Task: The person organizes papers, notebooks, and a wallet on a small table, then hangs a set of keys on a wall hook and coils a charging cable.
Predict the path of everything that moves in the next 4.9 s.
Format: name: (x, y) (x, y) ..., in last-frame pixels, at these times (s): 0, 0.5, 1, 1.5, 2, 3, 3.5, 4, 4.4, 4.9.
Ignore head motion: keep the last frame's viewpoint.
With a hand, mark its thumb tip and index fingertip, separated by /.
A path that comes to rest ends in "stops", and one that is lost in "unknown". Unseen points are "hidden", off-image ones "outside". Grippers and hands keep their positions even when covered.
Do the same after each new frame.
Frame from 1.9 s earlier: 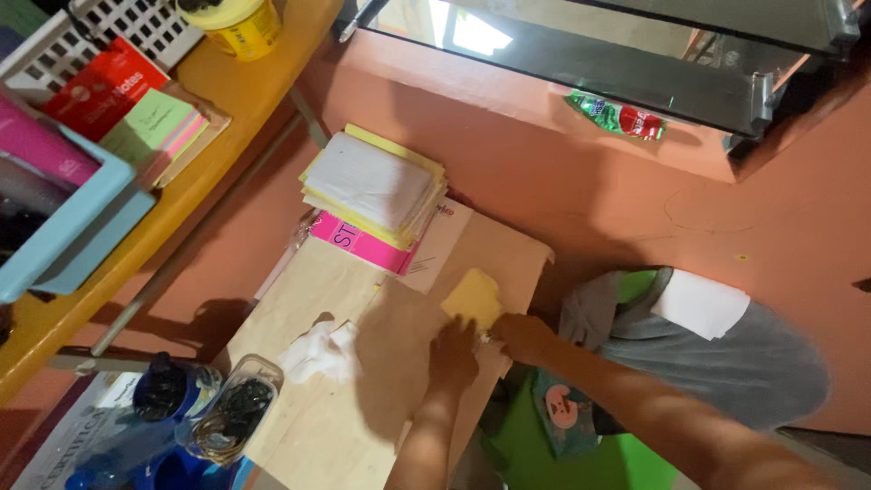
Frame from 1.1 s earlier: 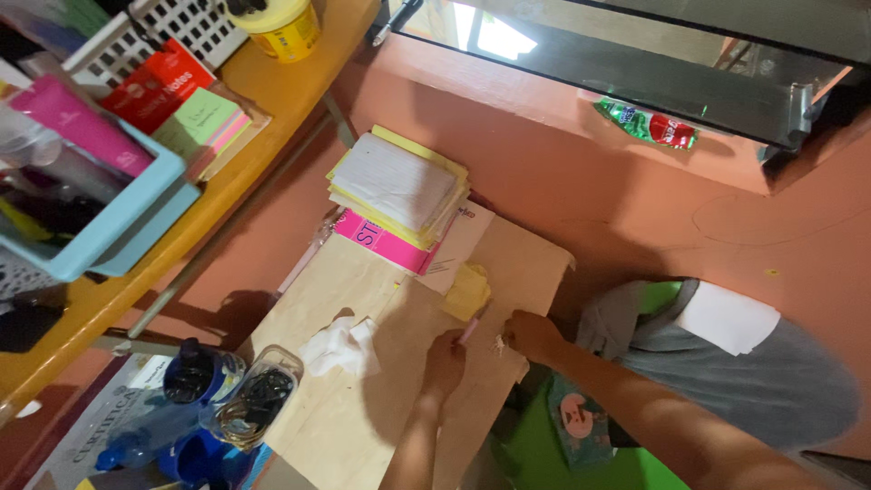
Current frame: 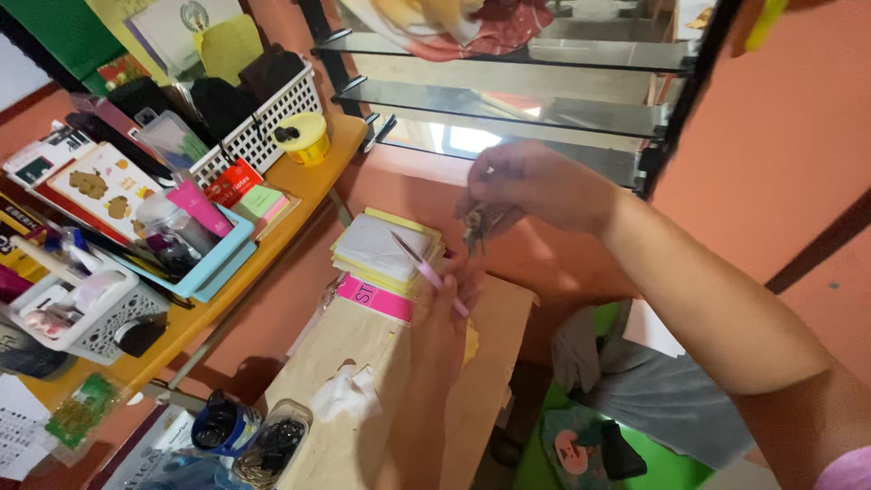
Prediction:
bunch of keys on a ring: (474, 226) (458, 225) (708, 224) outside hidden hidden hidden hidden hidden hidden
lilac pen: (430, 274) (416, 262) (512, 249) (635, 253) (841, 265) hidden hidden hidden outside outside
left hand: (448, 280)/(460, 264) (439, 267)/(449, 245) (532, 260)/(551, 241) (651, 269)/(672, 258) outside unknown
right hand: (479, 188)/(478, 195) (456, 165)/(453, 179) (637, 154)/(631, 168) outside outside unknown

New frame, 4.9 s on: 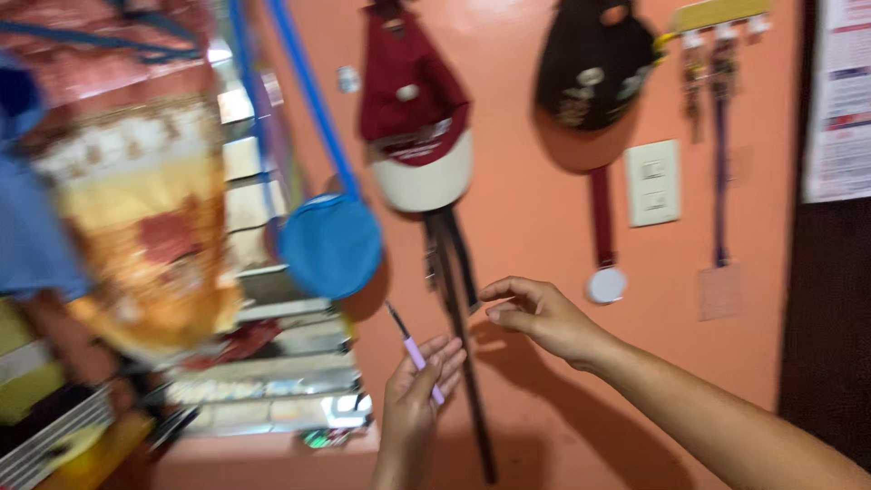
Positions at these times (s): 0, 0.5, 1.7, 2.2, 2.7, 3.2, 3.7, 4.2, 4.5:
lilac pen: (415, 354) (211, 403) outside outside outside outside stops
left hand: (432, 358)/(443, 339) (258, 398)/(276, 374) outside outside outside outside outside outside outside
right hand: (494, 317)/(482, 299) (306, 386)/(297, 366) outside outside outside outside outside outside outside

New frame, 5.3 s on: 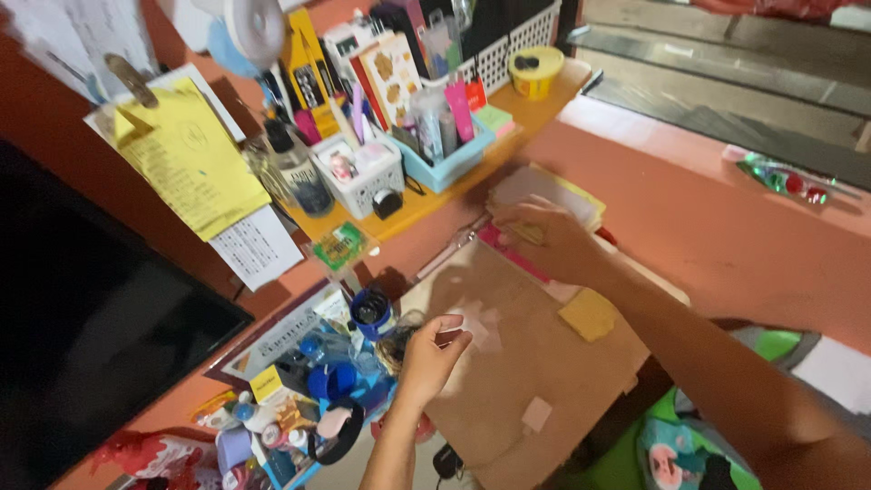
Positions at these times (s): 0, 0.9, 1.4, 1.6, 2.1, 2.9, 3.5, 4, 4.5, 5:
white charging cable with plug: (538, 414) (538, 414) (526, 401) (506, 367) (515, 288) (536, 272) (539, 274) (530, 255) (542, 246) (512, 282)
left hand: (467, 336)/(460, 322) (518, 422)/(508, 412) (504, 418)/(505, 411) (501, 371)/(501, 361) (502, 308)/(502, 313) (526, 283)/(530, 289) (488, 305)/(485, 310) (503, 275)/(504, 282) (484, 277)/(489, 290) (472, 281)/(461, 274)
right hand: (504, 243)/(496, 224) (543, 322)/(538, 311) (522, 335)/(514, 322) (521, 366)/(499, 336) (542, 283)/(535, 282) (530, 260)/(529, 268) (602, 245)/(586, 224) (568, 264)/(554, 257) (605, 222)/(611, 225) (571, 276)/(574, 274)

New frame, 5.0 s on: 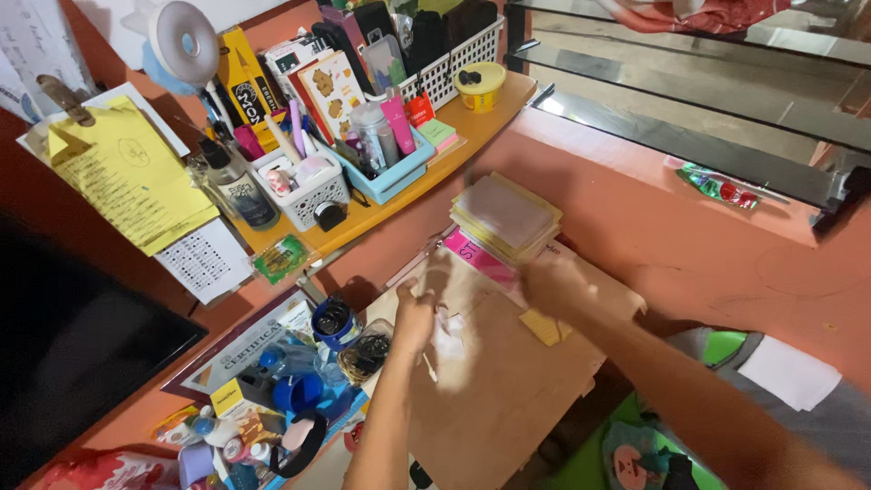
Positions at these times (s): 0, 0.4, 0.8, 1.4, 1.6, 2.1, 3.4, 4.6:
white charging cable with plug: (470, 289) (466, 250) (463, 296) (433, 285) (420, 294) (472, 295) (464, 307) (452, 284)
left hand: (429, 288)/(420, 282) (388, 277)/(402, 269) (446, 286)/(446, 268) (381, 271)/(370, 247) (379, 274)/(361, 257) (483, 298)/(491, 310) (462, 307)/(474, 322) (424, 275)/(443, 279)
right hand: (526, 282)/(529, 280) (550, 244)/(553, 248) (486, 288)/(486, 290) (472, 322)/(475, 310) (492, 325)/(489, 304) (504, 249)/(505, 255) (483, 293)/(492, 281) (465, 255)/(458, 270)

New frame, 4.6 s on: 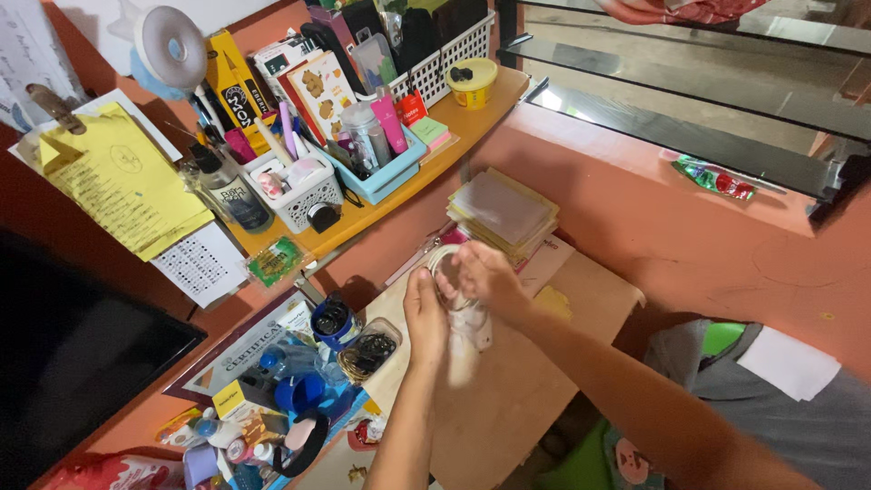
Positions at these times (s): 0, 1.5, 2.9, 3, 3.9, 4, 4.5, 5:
white charging cable with plug: (450, 279) (453, 285) (456, 284) (466, 285) (461, 306) (453, 309) (403, 317) (374, 315)
left hand: (423, 271)/(442, 275) (453, 291)/(459, 287) (419, 261)/(431, 261) (422, 266)/(431, 260) (438, 303)/(450, 305) (433, 307)/(445, 307) (379, 325)/(389, 326) (354, 321)/(364, 322)
right hand: (464, 250)/(456, 266) (466, 258)/(462, 265) (473, 253)/(461, 260) (479, 245)/(473, 256) (468, 293)/(470, 293) (462, 309)/(465, 304) (408, 306)/(409, 305) (376, 304)/(381, 301)

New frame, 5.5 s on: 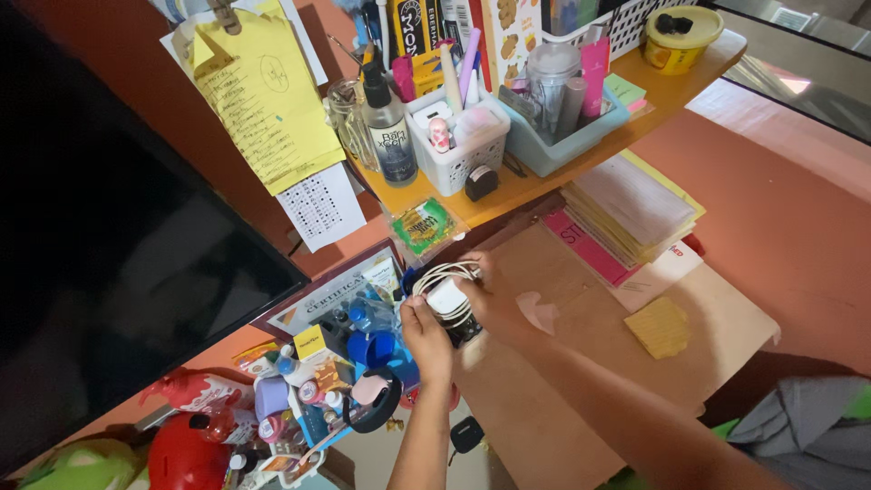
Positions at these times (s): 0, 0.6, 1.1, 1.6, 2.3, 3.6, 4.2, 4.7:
white charging cable with plug: (446, 293) (438, 284) (452, 320) (455, 325) (455, 320) (479, 302) (509, 264) (520, 269)
left hand: (417, 300)/(429, 301) (405, 295)/(415, 295) (432, 317)/(429, 314) (444, 337)/(433, 318) (454, 320)/(428, 315) (467, 312)/(474, 312) (486, 258)/(503, 282) (502, 291)/(504, 306)
right hand: (458, 279)/(464, 259) (458, 274)/(460, 254) (479, 306)/(474, 304) (470, 327)/(474, 313) (480, 330)/(475, 309) (538, 272)/(535, 268) (551, 333)/(531, 292) (601, 228)/(595, 218)

